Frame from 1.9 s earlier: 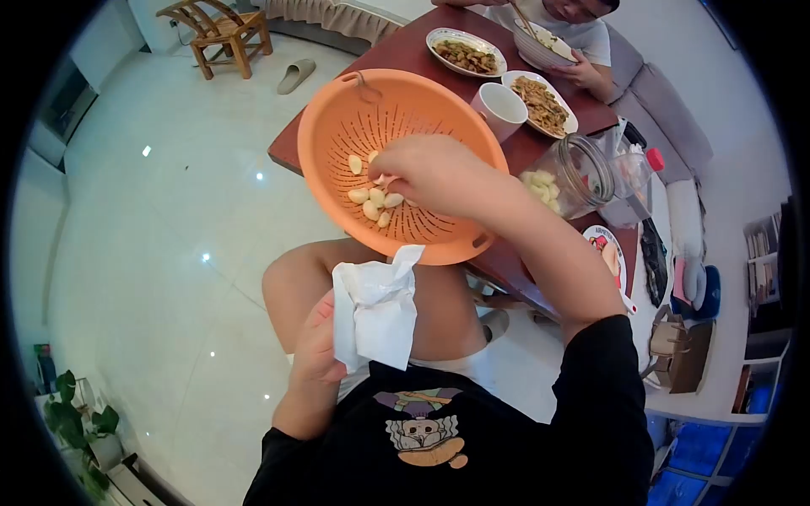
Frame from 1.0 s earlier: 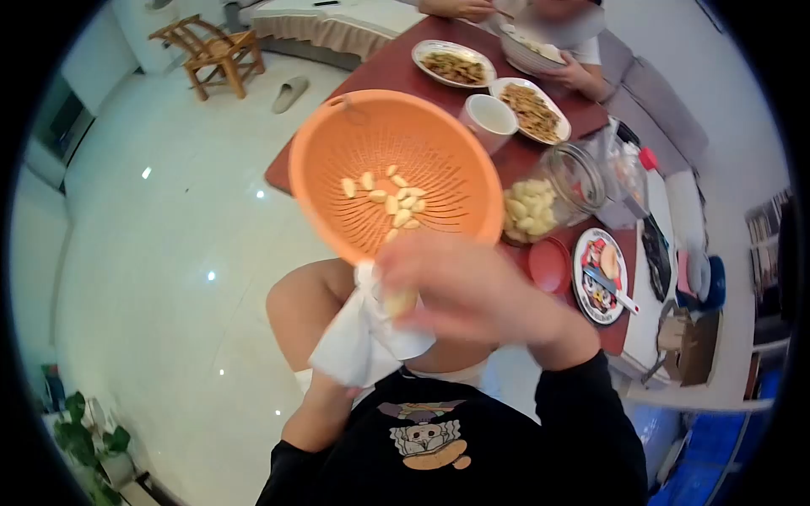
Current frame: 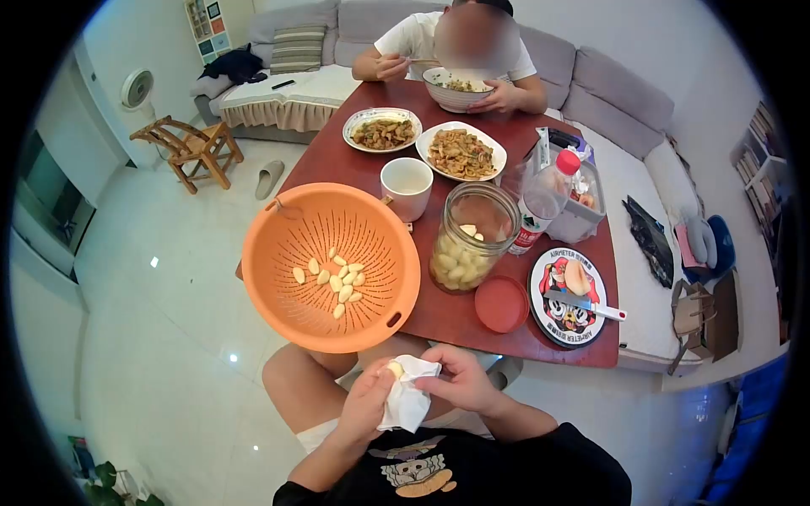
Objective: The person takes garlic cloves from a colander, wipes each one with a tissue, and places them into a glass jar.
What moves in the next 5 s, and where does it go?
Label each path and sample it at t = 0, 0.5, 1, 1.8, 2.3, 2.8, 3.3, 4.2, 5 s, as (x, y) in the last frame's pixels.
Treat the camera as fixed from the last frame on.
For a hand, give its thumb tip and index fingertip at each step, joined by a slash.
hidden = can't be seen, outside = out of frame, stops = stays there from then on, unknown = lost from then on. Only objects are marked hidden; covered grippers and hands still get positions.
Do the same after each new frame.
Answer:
white paper tissue: (408, 395) (393, 399) (426, 362) (428, 352) (419, 358) (405, 366) (416, 366) (443, 345) (507, 185)
peeled garlic cloves: (395, 369) (410, 355) (427, 340) (432, 334) hidden hidden hidden hidden hidden
left hand: (386, 368)/(404, 361) (396, 372)/(400, 372) (421, 345)/(435, 338) (418, 355)/(435, 344) (413, 360)/(420, 355) (399, 356)/(408, 346) (412, 365)/(413, 352) (435, 361)/(439, 332) (493, 183)/(497, 169)
right hand: (419, 385)/(414, 367) (397, 389)/(397, 371) (439, 344)/(426, 326) (444, 325)/(432, 325) (433, 344)/(425, 339) (414, 359)/(420, 350) (419, 363)/(425, 351) (449, 341)/(446, 319) (532, 178)/(524, 166)

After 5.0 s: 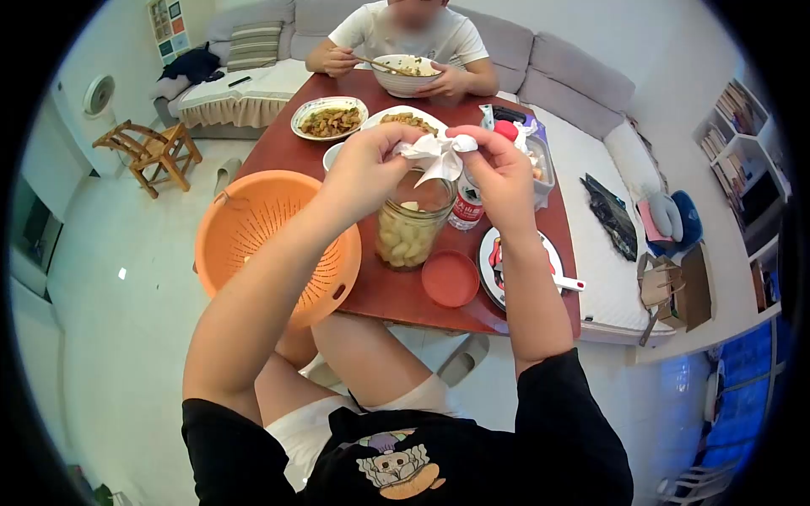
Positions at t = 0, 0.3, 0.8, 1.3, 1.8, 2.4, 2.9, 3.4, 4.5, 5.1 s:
white paper tissue: (437, 154) (340, 223) (198, 372) (248, 368) (302, 370) (346, 356) (348, 362) (362, 357) (371, 261) (397, 335)
left hand: (422, 154)/(427, 141) (344, 210)/(338, 181) (187, 356)/(194, 346) (245, 356)/(237, 340) (294, 362)/(294, 350) (334, 355)/(350, 340) (347, 353)/(356, 343) (354, 353)/(365, 341) (373, 268)/(389, 251) (398, 343)/(401, 320)
right hand: (461, 145)/(454, 135) (371, 219)/(356, 202) (275, 264)/(266, 261) (279, 272)/(276, 269) (263, 330)/(254, 319) (358, 356)/(358, 318) (353, 367)/(352, 351) (374, 357)/(377, 349) (464, 328)/(472, 314) (418, 342)/(416, 329)

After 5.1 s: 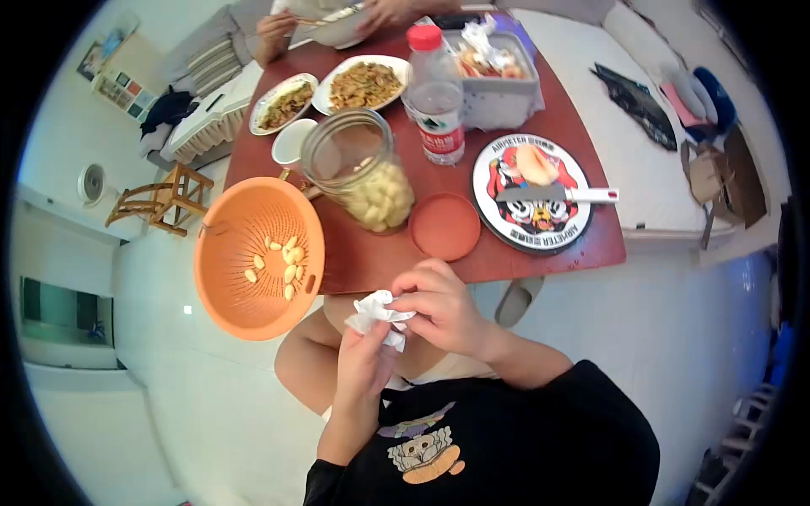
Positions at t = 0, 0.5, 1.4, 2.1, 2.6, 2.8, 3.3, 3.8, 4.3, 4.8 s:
white paper tissue: (380, 315) (364, 323) (356, 320) (351, 325) (343, 332) (337, 332) (343, 318) (349, 317) (346, 334) (313, 351)
left hand: (383, 323)/(385, 296) (377, 327)/(374, 297) (366, 321)/(380, 319) (355, 327)/(360, 308) (348, 326)/(362, 310) (340, 324)/(355, 307) (348, 327)/(352, 304) (345, 320)/(356, 299) (332, 341)/(346, 321) (299, 360)/(313, 338)
right hand: (406, 318)/(396, 306) (380, 311)/(377, 302) (361, 332)/(362, 313) (365, 337)/(356, 314) (368, 339)/(350, 323) (367, 336)/(353, 328) (376, 320)/(353, 306) (351, 322)/(342, 306) (237, 239)/(203, 220) (284, 279)/(276, 273)

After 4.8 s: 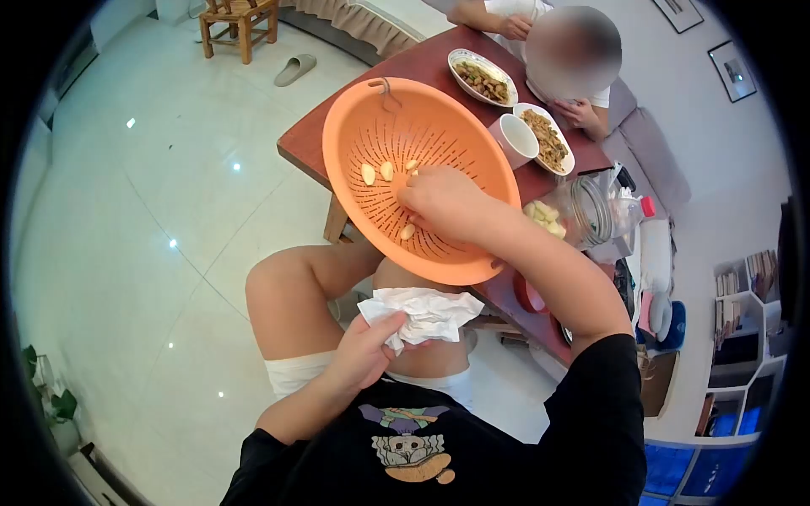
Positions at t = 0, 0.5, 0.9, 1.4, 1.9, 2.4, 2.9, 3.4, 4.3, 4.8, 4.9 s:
white paper tissue: (421, 314) (405, 306) (404, 305) (407, 301) (406, 334) (441, 321) (436, 316) (445, 333) (436, 318) (449, 318) (455, 317)
three peeled garlic cloves: (386, 171) (392, 180) (396, 188) (402, 199) (415, 236) (427, 275) (440, 314) (438, 313) (434, 312) (450, 315) (454, 314)
left hand: (401, 313)/(418, 297) (382, 307)/(399, 291) (381, 303)/(399, 284) (390, 305)/(402, 285) (407, 323)/(437, 308) (442, 313)/(450, 317) (423, 293)/(448, 289) (433, 307)/(457, 306) (424, 299)/(438, 292) (436, 299)/(450, 293) (434, 297)/(451, 293)
right hand: (419, 218)/(417, 205) (386, 175)/(384, 163) (371, 181)/(369, 168) (410, 206)/(402, 194) (433, 358)/(425, 330) (457, 352)/(468, 309) (470, 327)/(471, 310) (454, 325)/(453, 298) (458, 318)/(458, 300) (479, 304)/(474, 297) (483, 304)/(478, 296)

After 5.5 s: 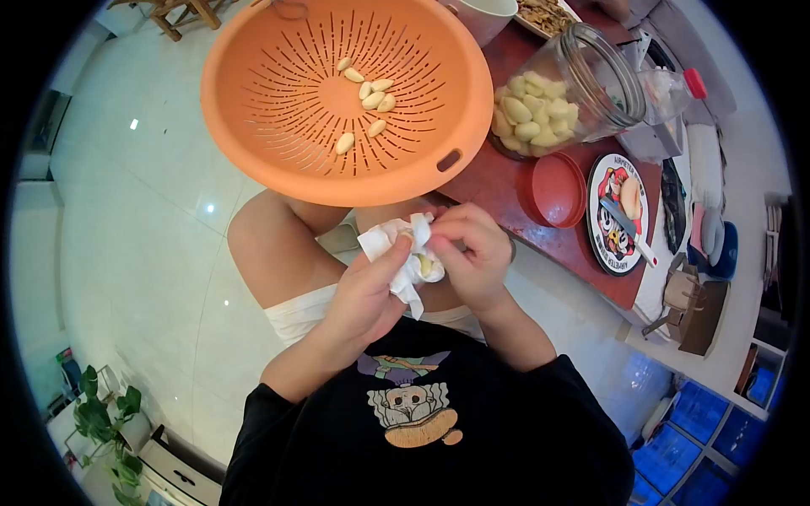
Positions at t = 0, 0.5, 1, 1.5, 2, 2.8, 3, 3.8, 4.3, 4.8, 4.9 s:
white paper tissue: (402, 257) (396, 254) (393, 244) (400, 253) (389, 252) (381, 288) (381, 289) (406, 264) (395, 272) (426, 267) (425, 262)
three peeled garlic cloves: (425, 264) (412, 253) (397, 241) (399, 235) hidden hidden hidden (413, 259) (423, 264) (432, 269) (419, 271)
left hand: (403, 231)/(427, 213) (387, 225)/(423, 213) (365, 218)/(405, 194) (398, 235)/(423, 215) (395, 235)/(409, 225) (368, 225)/(385, 283) (367, 224)/(383, 282) (354, 213)/(421, 207) (368, 224)/(417, 220) (416, 239)/(441, 221) (408, 231)/(434, 229)
right hand: (425, 242)/(430, 232) (416, 258)/(414, 237) (434, 247)/(440, 215) (420, 261)/(429, 245) (415, 274)/(417, 259) (406, 285)/(412, 242) (407, 284)/(410, 242) (438, 244)/(447, 221) (410, 263)/(405, 249) (437, 248)/(443, 240) (446, 242)/(453, 231)

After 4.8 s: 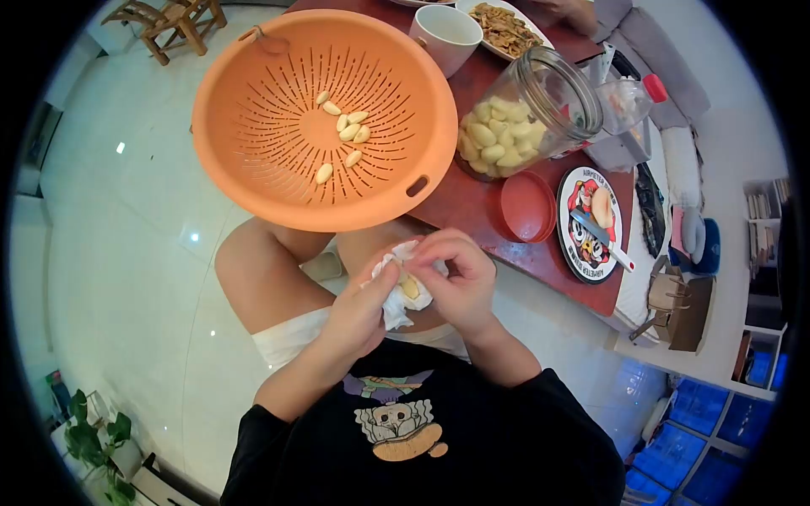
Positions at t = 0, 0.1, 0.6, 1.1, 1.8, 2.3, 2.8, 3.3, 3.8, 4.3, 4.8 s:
white paper tissue: (402, 286) (402, 281) (390, 275) (384, 276) (382, 278) (394, 292) (388, 291) (412, 284) (385, 327) (548, 375) (699, 154)
orange plastic colander: (325, 120) (325, 120) (325, 120) (325, 120) (325, 120) (325, 120) (325, 120) (325, 120) (325, 120) (319, 99) (290, 60)
three peeled garlic cloves: (409, 287) (397, 290) (393, 261) (409, 253) (457, 243) (417, 263) (440, 251) (607, 82) hidden hidden hidden
left hand: (392, 260)/(415, 243) (384, 253)/(409, 250) (355, 246)/(397, 233) (344, 249)/(393, 230) (322, 247)/(373, 223) (357, 260)/(404, 246) (349, 250)/(399, 236) (359, 255)/(406, 245) (362, 270)/(409, 269) (374, 266)/(312, 195) (246, 150)/(212, 121)
right hand: (413, 267)/(417, 259) (420, 261)/(425, 251) (400, 302)/(400, 270) (414, 270)/(421, 228) (457, 249)/(474, 235) (406, 272)/(406, 241) (475, 218)/(447, 209) (651, 76)/(632, 43) (382, 362)/(371, 319) (568, 361)/(563, 359) (692, 162)/(706, 144)

